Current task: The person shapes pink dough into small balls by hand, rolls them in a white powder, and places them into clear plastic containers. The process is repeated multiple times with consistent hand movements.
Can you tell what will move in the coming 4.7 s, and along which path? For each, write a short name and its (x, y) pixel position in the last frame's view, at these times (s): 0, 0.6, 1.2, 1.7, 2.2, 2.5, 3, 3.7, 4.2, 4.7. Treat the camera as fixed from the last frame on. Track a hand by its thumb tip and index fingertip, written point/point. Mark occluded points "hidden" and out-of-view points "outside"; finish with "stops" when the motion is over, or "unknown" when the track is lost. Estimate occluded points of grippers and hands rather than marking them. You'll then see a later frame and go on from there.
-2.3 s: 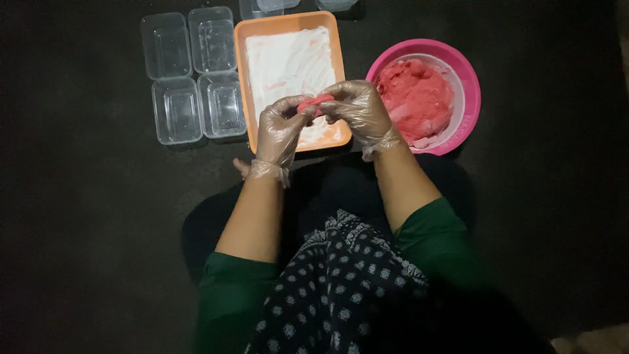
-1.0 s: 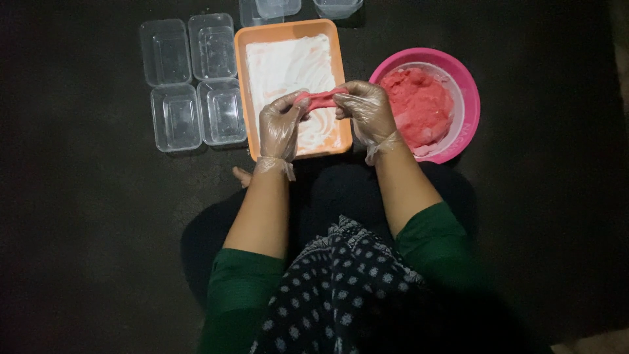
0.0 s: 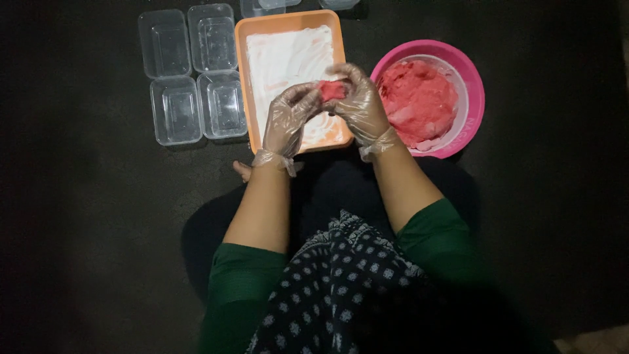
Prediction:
small piece of pink dough: (332, 91) (327, 103) (328, 102) (327, 93) (329, 85) (350, 84) (328, 92) (326, 93) (326, 89) (308, 81)
left hand: (319, 89)/(317, 82) (338, 111)/(329, 97) (325, 103)/(320, 99) (317, 94)/(311, 90) (304, 88)/(301, 82) (298, 87)/(297, 81) (338, 101)/(325, 82) (319, 97)/(311, 83) (313, 92)/(308, 79) (299, 87)/(301, 69)
right hand: (315, 106)/(331, 66) (316, 117)/(324, 93) (324, 103)/(329, 88) (337, 87)/(340, 75) (351, 75)/(354, 68) (366, 73)/(367, 68) (327, 92)/(337, 77) (336, 91)/(340, 77) (345, 83)/(347, 73) (351, 85)/(360, 76)

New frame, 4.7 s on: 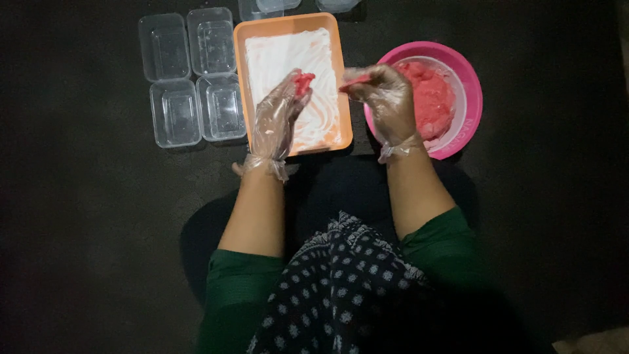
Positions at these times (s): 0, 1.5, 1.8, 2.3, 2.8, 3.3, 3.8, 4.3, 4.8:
small piece of pink dough: (306, 84) (327, 104) (325, 100) (326, 98) (326, 95) (300, 80) (324, 96) (320, 97) (318, 98)
left hand: (297, 89)/(299, 72) (322, 103)/(319, 93) (338, 109)/(328, 95) (322, 102)/(315, 97) (317, 99)/(311, 93) (295, 85)/(297, 75) (329, 104)/(323, 88) (320, 96)/(314, 89) (319, 99)/(312, 92)
right hand: (348, 87)/(358, 78) (320, 110)/(321, 88) (322, 106)/(323, 92) (332, 95)/(334, 93) (339, 90)/(341, 89) (353, 84)/(361, 67) (310, 111)/(324, 87) (315, 123)/(318, 78) (312, 107)/(313, 87)

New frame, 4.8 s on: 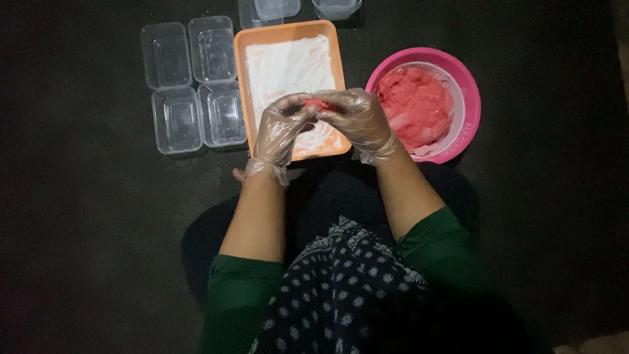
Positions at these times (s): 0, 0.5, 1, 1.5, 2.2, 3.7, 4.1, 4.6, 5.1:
small piece of pink dough: (317, 104) (322, 104) (322, 102) (324, 98) (339, 92) (315, 92) (318, 90) (319, 97) (315, 101)
left hand: (318, 105)/(311, 98) (318, 104)/(311, 97) (312, 102)/(304, 94) (304, 99)/(298, 92) (311, 103)/(302, 82) (301, 95)/(296, 85) (307, 93)/(308, 79) (319, 101)/(316, 87) (309, 93)/(310, 90)
right hand: (311, 113)/(312, 93) (324, 103)/(326, 94) (334, 94)/(335, 85) (342, 91)/(344, 82) (353, 87)/(356, 77) (351, 82)/(353, 73) (324, 95)/(336, 78) (311, 112)/(323, 76) (306, 125)/(313, 81)

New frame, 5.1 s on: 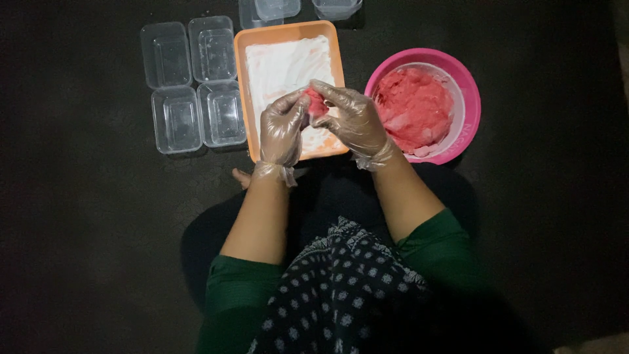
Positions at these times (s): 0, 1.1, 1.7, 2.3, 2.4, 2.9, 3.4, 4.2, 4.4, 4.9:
small piece of pink dough: (316, 102) (324, 107) (305, 118) (313, 122) (311, 126) (305, 138) (307, 135) (312, 131) (298, 139) (306, 132)
left hand: (310, 94)/(311, 91) (321, 96)/(327, 94) (260, 91)/(295, 70) (289, 90)/(316, 69) (289, 92)/(316, 70) (267, 95)/(293, 70) (286, 136)/(273, 95) (260, 101)/(310, 80) (244, 93)/(278, 68) (301, 93)/(311, 70)
right hand: (307, 126)/(313, 83) (317, 112)/(316, 100) (301, 126)/(299, 105) (312, 125)/(300, 61) (302, 132)/(284, 68) (288, 166)/(269, 98) (291, 172)/(264, 102) (307, 148)/(285, 85) (298, 165)/(273, 99) (295, 187)/(263, 117)

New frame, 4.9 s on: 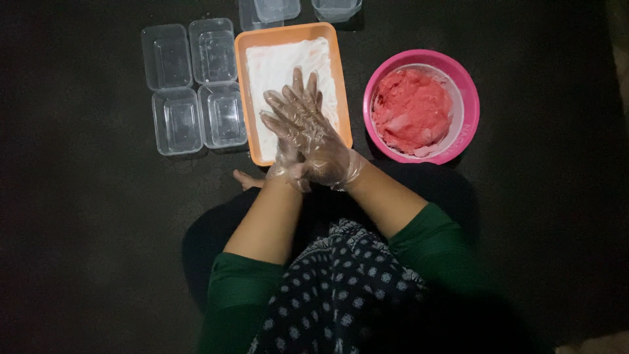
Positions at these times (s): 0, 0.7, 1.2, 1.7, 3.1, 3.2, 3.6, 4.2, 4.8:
small piece of pink dough: (306, 132) (318, 121) (307, 141) hidden hidden hidden hidden (310, 138) (312, 136)
left hand: (301, 93)/(311, 70) (280, 102)/(325, 84) (258, 105)/(292, 77) (310, 96)/(310, 68) (268, 92)/(289, 59) (297, 86)/(308, 66) (306, 117)/(324, 89) (311, 144)/(274, 96) (311, 132)/(285, 92)
right hand: (295, 186)/(262, 117) (311, 122)/(298, 74) (306, 169)/(273, 96) (300, 194)/(262, 118) (309, 186)/(263, 111) (312, 182)/(266, 116) (320, 153)/(288, 82) (314, 151)/(279, 96) (310, 177)/(274, 100)

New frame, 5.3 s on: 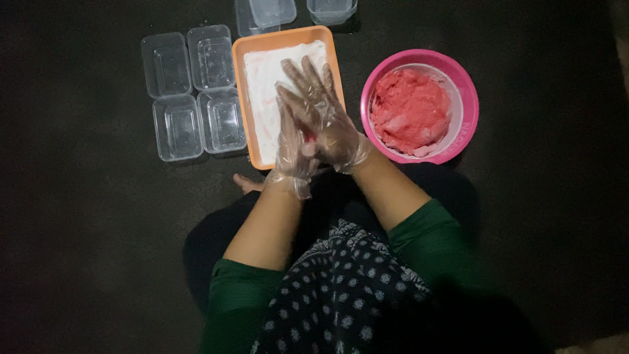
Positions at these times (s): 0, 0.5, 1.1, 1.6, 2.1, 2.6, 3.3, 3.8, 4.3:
small piece of pink dough: (310, 137) (309, 141) (294, 131) (293, 121) (308, 92) (301, 98) (295, 96) hidden hidden
left hand: (313, 119)/(289, 83) (293, 125)/(298, 69) (257, 94)/(291, 75) (246, 94)/(279, 72) (229, 95)/(255, 72) (210, 97)/(227, 79) (223, 94)/(236, 77) stops
right hand: (310, 154)/(279, 89) (335, 138)/(289, 75) (294, 140)/(291, 122) (297, 132)/(292, 105) (301, 108)/(306, 76) (296, 101)/(298, 97) (294, 105)/(293, 93) (282, 126)/(284, 94) (295, 135)/(295, 101)

